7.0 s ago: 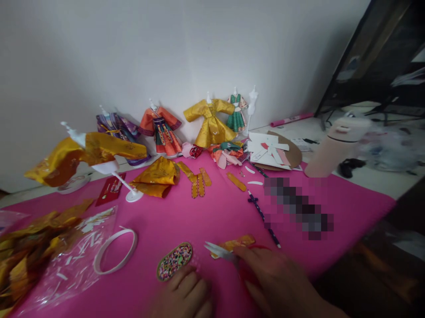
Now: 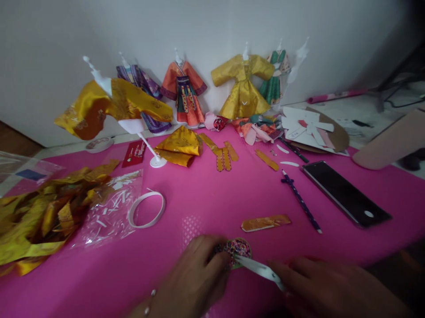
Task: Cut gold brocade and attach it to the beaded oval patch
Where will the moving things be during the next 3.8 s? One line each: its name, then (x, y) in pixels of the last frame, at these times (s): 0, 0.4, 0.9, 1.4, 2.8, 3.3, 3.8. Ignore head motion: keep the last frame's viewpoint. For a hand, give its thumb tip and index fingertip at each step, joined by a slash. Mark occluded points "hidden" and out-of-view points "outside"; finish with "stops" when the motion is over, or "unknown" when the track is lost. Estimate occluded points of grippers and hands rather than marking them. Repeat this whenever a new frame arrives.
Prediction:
green oval tray of colorful beads: (232, 254) (233, 254) (233, 254) (233, 253) (234, 254) (228, 249) (225, 244)
left hand: (226, 266)/(237, 260) (229, 270)/(238, 259) (230, 270)/(239, 259) (229, 268)/(239, 257) (222, 270)/(233, 256) (222, 261)/(229, 257) (218, 255)/(226, 250)
right hand: (305, 284)/(281, 285) (301, 280)/(278, 281) (301, 281)/(278, 281) (298, 280)/(277, 279) (300, 280)/(277, 278) (299, 278)/(275, 274) unknown

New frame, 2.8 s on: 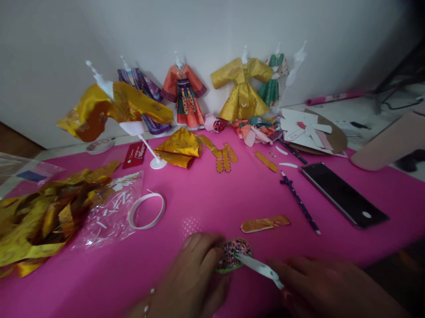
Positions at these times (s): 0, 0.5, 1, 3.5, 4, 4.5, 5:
red-handled scissors: (274, 276) (271, 273) hidden (268, 268) (267, 269) (266, 268) (266, 266)
green oval tray of colorful beads: (233, 254) (228, 249) (225, 243) stops
left hand: (222, 271)/(232, 256) (222, 261)/(228, 258) (218, 256)/(226, 250) (217, 252)/(228, 255) (216, 249)/(226, 252) (218, 252)/(230, 250) (220, 256)/(230, 247)

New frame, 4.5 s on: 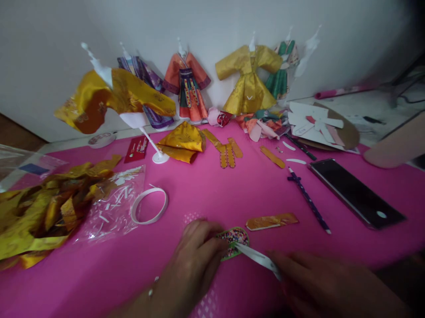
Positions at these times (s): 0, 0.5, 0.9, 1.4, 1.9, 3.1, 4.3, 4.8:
red-handled scissors: (273, 267) (272, 264) (271, 263) (271, 263) (273, 263) (268, 252) (292, 230) (288, 226)
green oval tray of colorful beads: (231, 243) (231, 242) (231, 244) (231, 243) (230, 243) (225, 230) (215, 227) (215, 227)
left hand: (223, 250)/(235, 248) (225, 254)/(236, 245) (228, 257)/(235, 245) (228, 256)/(235, 246) (228, 253)/(236, 245) (223, 240)/(232, 236) (260, 274)/(268, 263) (253, 269)/(262, 256)
right hand: (297, 277)/(272, 266) (295, 275)/(270, 264) (294, 271)/(272, 268) (297, 272)/(270, 264) (301, 274)/(273, 264) (292, 265)/(272, 256) (316, 246)/(306, 250) unknown

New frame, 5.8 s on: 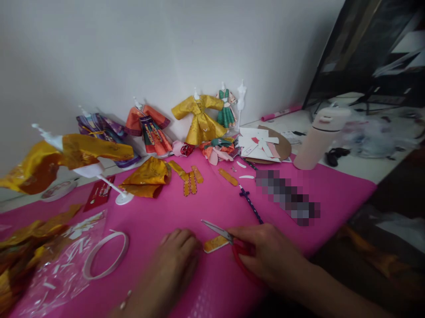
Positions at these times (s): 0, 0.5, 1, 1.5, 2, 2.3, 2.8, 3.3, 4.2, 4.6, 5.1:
left hand: (197, 249)/(202, 256) (204, 234)/(211, 240) (206, 236)/(211, 240) (206, 237)/(210, 241) (204, 231)/(208, 234) (209, 225)/(205, 230) (211, 225)/(207, 230) (208, 224)/(207, 231) (203, 221)/(203, 227) (195, 225)/(199, 230) (187, 246)/(193, 245)
right hand: (243, 251)/(224, 249) (238, 248)/(221, 238) (236, 249)/(217, 235) (236, 248)/(217, 234) (236, 248)/(218, 236) stops

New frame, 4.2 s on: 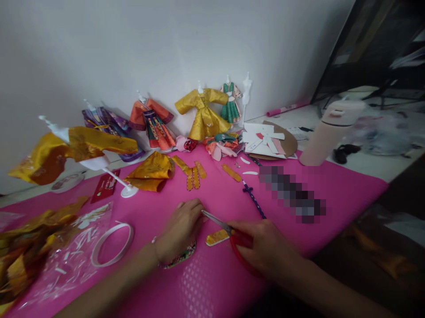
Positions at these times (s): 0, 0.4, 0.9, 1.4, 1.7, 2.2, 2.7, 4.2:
green oval tray of colorful beads: (179, 254) (179, 254) (179, 254) (177, 261) (178, 262) (178, 259) (176, 260) (173, 242)
left hand: (205, 215)/(205, 222) (197, 219)/(202, 224) (190, 238)/(195, 238) (187, 263)/(192, 253) (197, 268)/(197, 234) (183, 252)/(191, 243) (169, 261)/(173, 263) (190, 275)/(201, 254)

